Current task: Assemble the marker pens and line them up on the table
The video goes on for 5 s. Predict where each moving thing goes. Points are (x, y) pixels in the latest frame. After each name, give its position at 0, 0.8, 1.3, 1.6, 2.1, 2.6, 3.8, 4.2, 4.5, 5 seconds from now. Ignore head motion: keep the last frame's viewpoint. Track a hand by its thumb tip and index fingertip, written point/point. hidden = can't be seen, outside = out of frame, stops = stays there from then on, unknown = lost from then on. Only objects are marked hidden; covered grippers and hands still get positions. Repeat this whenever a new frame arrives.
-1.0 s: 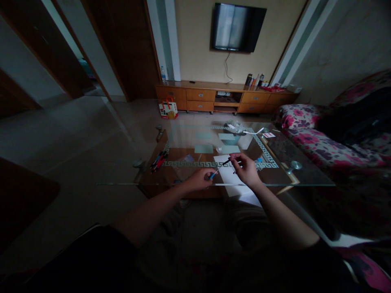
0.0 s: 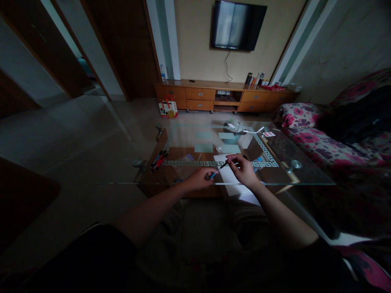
thin black pen refill: (224, 164) (220, 169) (219, 171) (219, 171) (219, 171) (218, 171) (218, 172) hidden hidden hidden
right hand: (229, 161)/(227, 158) (224, 166)/(221, 164) (223, 167)/(221, 165) (223, 168)/(220, 166) (223, 168)/(220, 167) (222, 173)/(220, 171) (219, 174)/(220, 172) (218, 174)/(220, 174) stops

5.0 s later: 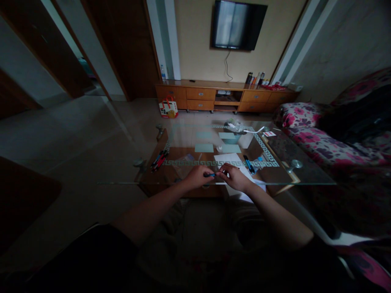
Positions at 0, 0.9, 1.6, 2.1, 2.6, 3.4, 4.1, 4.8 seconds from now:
slim translucent pen part: hidden (239, 177) (239, 170) (231, 163) (226, 163) (223, 165) (222, 166) (220, 170)
right hand: (218, 174)/(220, 175) (239, 162)/(237, 161) (238, 170)/(236, 167) (232, 161)/(233, 160) (229, 164)/(228, 161) (227, 166)/(226, 163) (227, 166)/(225, 163) (223, 173)/(221, 169)

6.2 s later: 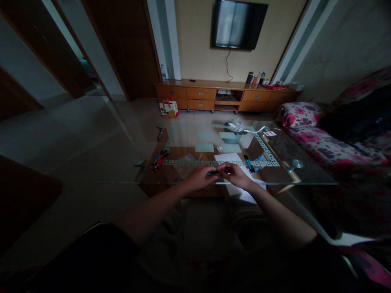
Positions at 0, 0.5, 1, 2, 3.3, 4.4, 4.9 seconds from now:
small black pen part: hidden hidden hidden hidden (236, 170) (224, 169) (221, 170)
right hand: (221, 174)/(218, 170) (221, 175)/(219, 171) (221, 175)/(219, 171) (229, 161)/(229, 161) (236, 173)/(234, 171) (223, 171)/(221, 169) (221, 173)/(219, 171)

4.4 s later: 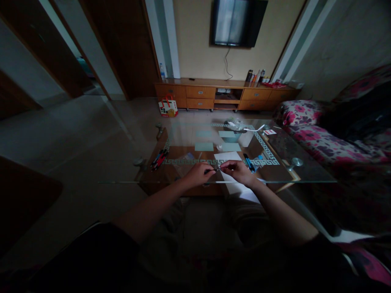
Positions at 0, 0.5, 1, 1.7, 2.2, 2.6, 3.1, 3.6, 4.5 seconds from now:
right hand: (222, 170)/(221, 168) (221, 171)/(219, 169) (220, 172)/(219, 169) (220, 172)/(218, 173) (219, 168)/(220, 178) (219, 173)/(219, 172) (219, 173)/(219, 174) (218, 172)/(219, 175) (219, 169)/(221, 178)

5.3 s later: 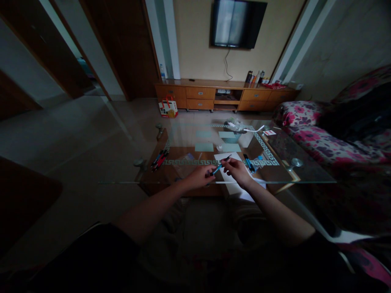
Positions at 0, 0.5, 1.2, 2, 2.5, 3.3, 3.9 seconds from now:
blue marker pen: (219, 167) (221, 167) (220, 169) (228, 159) (261, 161) (256, 164) hidden
left hand: (215, 178)/(218, 170) (216, 184)/(219, 173) (217, 188)/(218, 176) (219, 189)/(220, 169) (191, 163)/(191, 159) (176, 159)/(176, 157) (156, 159)/(155, 156)
right hand: (224, 162)/(223, 164) (223, 163)/(223, 162) (223, 164)/(222, 163) (227, 161)/(229, 158) (261, 162)/(261, 160) (255, 163)/(253, 162) (255, 159)/(254, 158)

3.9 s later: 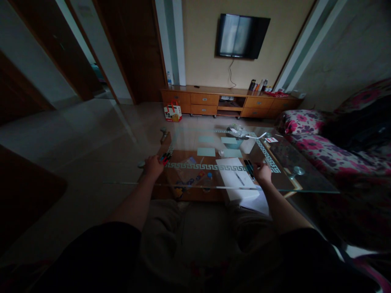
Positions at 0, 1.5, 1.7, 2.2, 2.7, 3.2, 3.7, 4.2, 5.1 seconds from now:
blue marker pen: (162, 160) (182, 157) (197, 166) (208, 171) stops
left hand: (160, 161)/(159, 158) (180, 160)/(183, 156) (197, 167)/(199, 165) (206, 174)/(205, 173) (209, 174)/(209, 173) stops
right hand: (256, 165)/(255, 164) (235, 164)/(233, 163) (224, 167)/(221, 168) (220, 170)/(219, 176) (218, 171)/(218, 178) stops

